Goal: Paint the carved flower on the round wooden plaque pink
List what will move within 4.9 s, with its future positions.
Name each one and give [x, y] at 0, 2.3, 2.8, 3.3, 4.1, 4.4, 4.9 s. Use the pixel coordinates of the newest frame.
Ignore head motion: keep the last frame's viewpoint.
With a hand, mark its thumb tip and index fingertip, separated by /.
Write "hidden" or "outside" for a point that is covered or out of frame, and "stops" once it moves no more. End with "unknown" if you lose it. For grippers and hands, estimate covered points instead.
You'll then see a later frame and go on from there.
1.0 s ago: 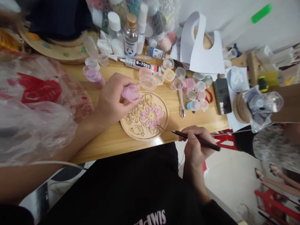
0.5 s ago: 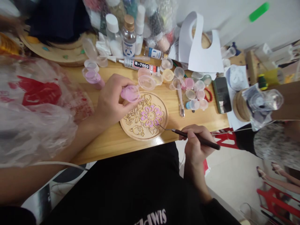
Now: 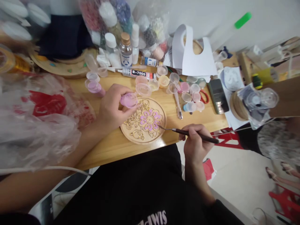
small pink paint pot with hinged lid: [129, 100] [122, 96] [122, 96] [122, 96] [123, 91] [135, 100] [167, 130]
palette knife with dark handle: [187, 133] [186, 136] [185, 134] [181, 130] [198, 133] [227, 141] hidden
right hand: [188, 128]/[186, 133] [196, 128]/[187, 130] [197, 127]/[183, 130] [192, 125]/[180, 127] [217, 127]/[197, 130] [254, 137]/[222, 138] unknown

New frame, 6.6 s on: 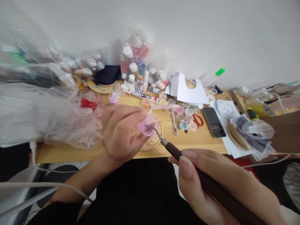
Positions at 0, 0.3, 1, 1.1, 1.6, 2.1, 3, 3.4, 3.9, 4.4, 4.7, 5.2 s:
small pink paint pot with hinged lid: [147, 126] [149, 126] [153, 126] [154, 127] [150, 121] [135, 110] stops
palette knife with dark handle: hidden hidden hidden [179, 158] [185, 146] [180, 147] [174, 148] stops
left hand: [153, 123]/[154, 116] [158, 125]/[152, 115] [160, 130]/[155, 116] [160, 129]/[156, 116] [152, 122]/[151, 116] [140, 117]/[135, 106] [141, 121]/[134, 106] [142, 121]/[134, 106] [141, 120]/[134, 107] [141, 115]/[137, 106] stops

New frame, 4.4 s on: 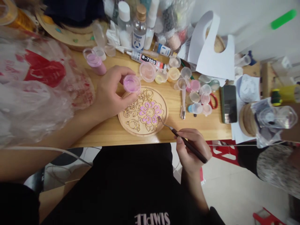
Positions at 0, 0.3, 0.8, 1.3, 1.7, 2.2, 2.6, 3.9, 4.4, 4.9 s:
palette knife with dark handle: [182, 138] [182, 138] [182, 138] [182, 139] [182, 139] [189, 139] [213, 126] hidden hidden hidden
right hand: [178, 136]/[177, 137] [178, 136]/[178, 137] [178, 135]/[178, 137] [178, 135]/[178, 137] [178, 135]/[177, 138] [185, 134]/[185, 137] [222, 119]/[213, 128] unknown

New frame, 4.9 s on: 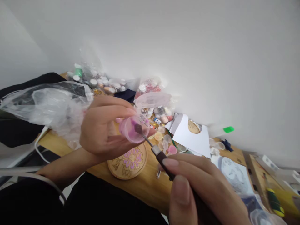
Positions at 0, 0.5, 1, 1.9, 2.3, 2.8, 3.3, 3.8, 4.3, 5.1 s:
small pink paint pot with hinged lid: [135, 129] [137, 125] [142, 132] [134, 125] stops
palette knife with dark handle: [165, 162] [174, 160] [176, 152] [158, 177] [156, 177] [155, 178] stops
left hand: [155, 129]/[138, 116] [159, 133]/[144, 116] [149, 140]/[147, 127] [137, 135]/[134, 122] [137, 136]/[134, 122] [136, 139]/[134, 122] [135, 135]/[135, 123] stops
right hand: [172, 164]/[164, 166] [187, 160]/[168, 163] [186, 152]/[176, 155] [160, 173]/[157, 175] [155, 172]/[152, 176] [154, 174]/[150, 176] [154, 173]/[150, 176] [153, 173]/[149, 176] stops

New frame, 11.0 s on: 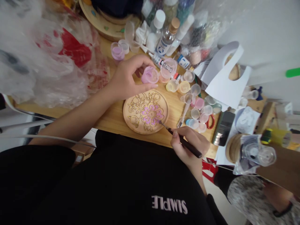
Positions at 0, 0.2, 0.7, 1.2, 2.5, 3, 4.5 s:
small pink paint pot with hinged lid: [150, 76] [150, 76] [150, 76] [150, 76] [150, 77] [150, 78] [150, 82]
palette knife with dark handle: [179, 138] [179, 139] [177, 139] [177, 139] [176, 139] [183, 138] [174, 109]
left hand: [159, 89]/[152, 71] [160, 89]/[152, 72] [159, 87]/[152, 72] [160, 90]/[153, 72] [157, 86]/[153, 72] [155, 87]/[153, 75] [149, 85]/[151, 80]
right hand: [175, 131]/[172, 139] [174, 132]/[172, 139] [172, 133]/[171, 140] [173, 133]/[171, 141] [172, 133]/[171, 141] [181, 130]/[177, 137] [166, 110]/[167, 107]

